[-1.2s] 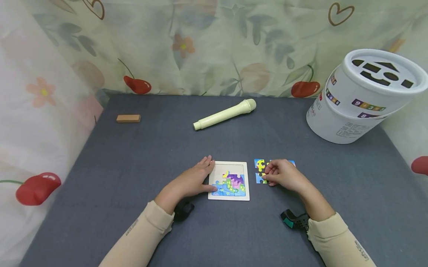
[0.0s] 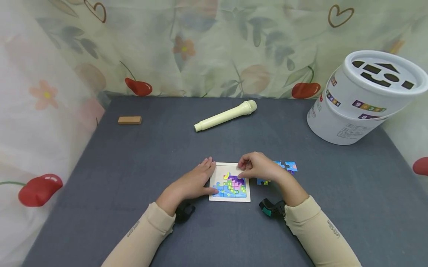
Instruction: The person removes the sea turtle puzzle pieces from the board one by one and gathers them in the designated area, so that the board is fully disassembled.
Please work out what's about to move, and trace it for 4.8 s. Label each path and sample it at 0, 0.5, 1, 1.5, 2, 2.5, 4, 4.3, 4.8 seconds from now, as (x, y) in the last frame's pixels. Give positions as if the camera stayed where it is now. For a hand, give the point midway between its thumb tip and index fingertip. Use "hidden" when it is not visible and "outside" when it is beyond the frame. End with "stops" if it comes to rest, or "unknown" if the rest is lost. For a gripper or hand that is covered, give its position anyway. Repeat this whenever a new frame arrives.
green, yellow and pink puzzle piece: (229, 181) (229, 181) (229, 181) (228, 180) (228, 179) (230, 177) (271, 175) (277, 177) (278, 179)
right hand: (238, 172) (228, 176) (229, 175) (229, 175) (228, 174) (230, 170) (271, 168) (274, 169) (275, 172)

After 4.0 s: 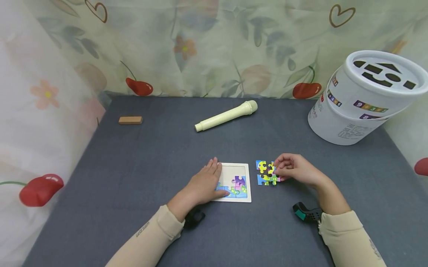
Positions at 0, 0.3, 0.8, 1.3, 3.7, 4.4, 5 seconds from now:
green, yellow and pink puzzle piece: (272, 175) (278, 178) (279, 179) stops
right hand: (272, 168) (275, 170) (276, 172) (277, 173) (258, 169) (237, 172) (239, 177)

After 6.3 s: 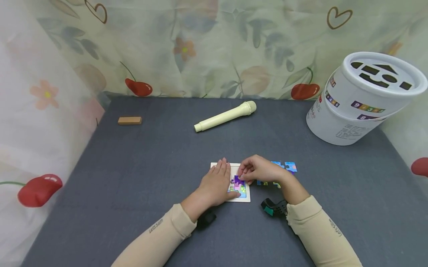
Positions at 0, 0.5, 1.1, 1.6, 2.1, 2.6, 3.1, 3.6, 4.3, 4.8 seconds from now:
purple puzzle piece: (239, 180) (242, 178) (261, 177) (281, 177) (292, 180) stops
right hand: (239, 177) (241, 173) (262, 171) (279, 171) (289, 173) (293, 174) stops

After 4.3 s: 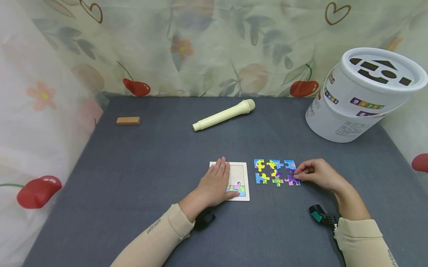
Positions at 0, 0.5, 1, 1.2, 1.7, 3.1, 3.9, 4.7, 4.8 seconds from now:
right hand: (292, 174) (292, 173) (292, 172) (292, 172) (293, 170) (233, 166) (217, 181) stops

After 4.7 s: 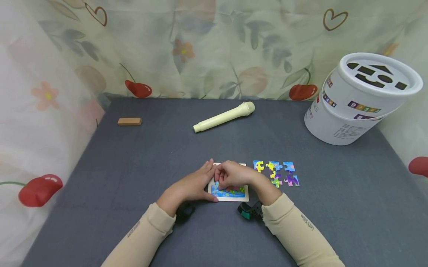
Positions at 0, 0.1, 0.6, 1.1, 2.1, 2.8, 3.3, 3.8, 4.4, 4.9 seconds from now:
blue corner puzzle piece: (217, 190) (217, 190) (217, 189) (226, 186) (253, 190) (261, 195) stops
right hand: (218, 184) (218, 183) (217, 182) (225, 177) (252, 181) (261, 187) stops

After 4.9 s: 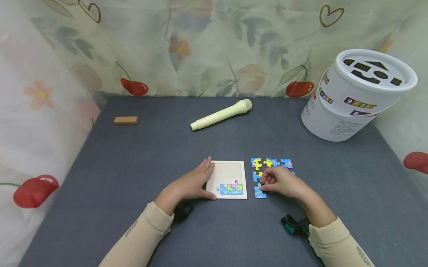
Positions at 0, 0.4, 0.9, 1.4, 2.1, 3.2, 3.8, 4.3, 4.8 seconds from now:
right hand: (261, 184) (261, 184) (261, 186) (261, 186) (241, 178) (228, 187) stops

